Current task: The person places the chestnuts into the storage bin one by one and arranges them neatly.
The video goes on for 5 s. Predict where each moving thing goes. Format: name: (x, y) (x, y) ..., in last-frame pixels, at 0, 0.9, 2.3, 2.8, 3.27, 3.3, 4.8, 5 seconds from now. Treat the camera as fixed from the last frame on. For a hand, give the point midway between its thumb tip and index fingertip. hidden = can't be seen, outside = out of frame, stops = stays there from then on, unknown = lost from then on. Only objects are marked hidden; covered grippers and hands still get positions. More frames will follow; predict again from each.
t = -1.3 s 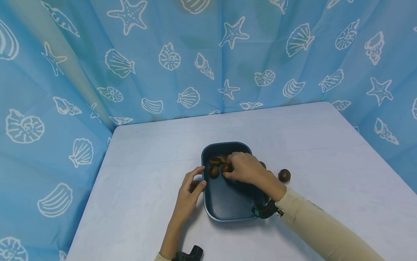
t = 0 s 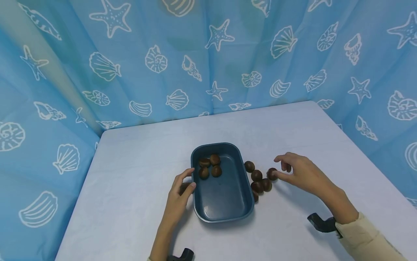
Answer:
brown chestnut: (272, 174) (274, 172) (245, 169) (233, 172) (221, 175) (220, 175) (204, 185) (204, 187)
right hand: (275, 167) (275, 173) (247, 171) (235, 172) (224, 175) (223, 175) (207, 184) (206, 180)

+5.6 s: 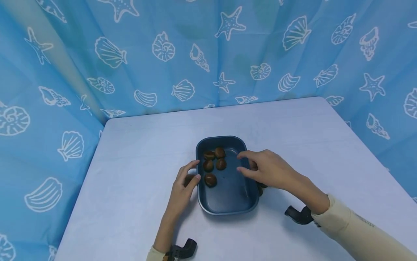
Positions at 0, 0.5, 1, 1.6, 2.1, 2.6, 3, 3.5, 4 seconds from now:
brown chestnut: (271, 178) (271, 178) (272, 179) (278, 175) (271, 168) (257, 165) (245, 166) (234, 168) (226, 169)
right hand: (240, 164) (270, 169) (273, 178) (279, 176) (273, 170) (260, 166) (247, 166) (236, 168) (229, 169)

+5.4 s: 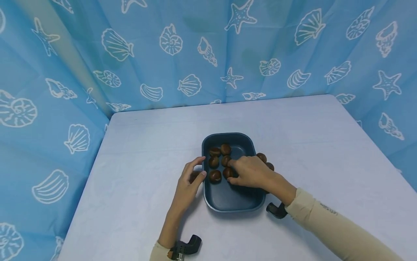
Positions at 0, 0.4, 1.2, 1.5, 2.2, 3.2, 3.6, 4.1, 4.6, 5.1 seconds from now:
brown chestnut: (273, 180) (273, 180) (273, 180) (273, 180) (273, 180) (274, 178) (276, 175) (276, 173) stops
right hand: (232, 173) (230, 172) (253, 163) (264, 164) (276, 168) (276, 179) (278, 176) stops

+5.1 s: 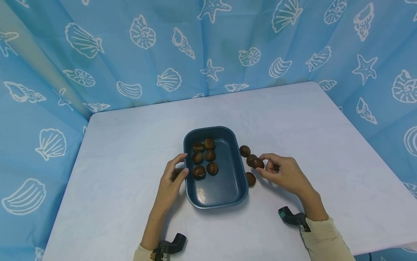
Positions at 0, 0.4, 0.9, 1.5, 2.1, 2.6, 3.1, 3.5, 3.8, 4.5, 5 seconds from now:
brown chestnut: (258, 164) (258, 163) (257, 163) (257, 162) (256, 163) (254, 163) (251, 164) (250, 165) (248, 164) (241, 164) (225, 168)
right hand: (260, 165) (260, 165) (260, 165) (260, 164) (258, 165) (257, 165) (255, 165) (253, 167) (251, 166) (245, 166) (228, 169)

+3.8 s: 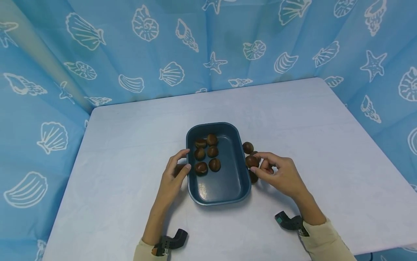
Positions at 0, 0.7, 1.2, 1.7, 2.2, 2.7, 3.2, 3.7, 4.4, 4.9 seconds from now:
brown chestnut: (252, 162) (245, 161) (229, 165) (211, 172) (203, 177) (202, 179) (202, 184) stops
right hand: (255, 164) (249, 164) (232, 166) (215, 172) (208, 178) (207, 179) (207, 173) (239, 154) (258, 158) (256, 158)

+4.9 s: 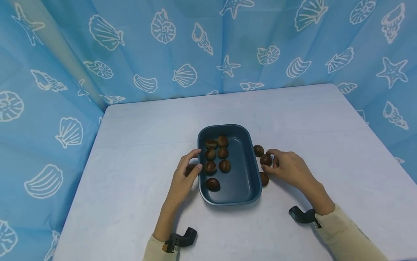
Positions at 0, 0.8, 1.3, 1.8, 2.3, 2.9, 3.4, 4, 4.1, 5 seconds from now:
brown chestnut: (266, 160) (265, 158) (248, 165) (231, 171) (226, 178) stops
brown chestnut: (264, 179) (264, 179) (264, 179) (264, 179) (264, 179) (264, 179) (264, 179) (264, 179) (264, 179) (268, 171)
right hand: (267, 162) (264, 161) (248, 166) (231, 173) (228, 179) (228, 181) (235, 171) (265, 174) (266, 177) (269, 175)

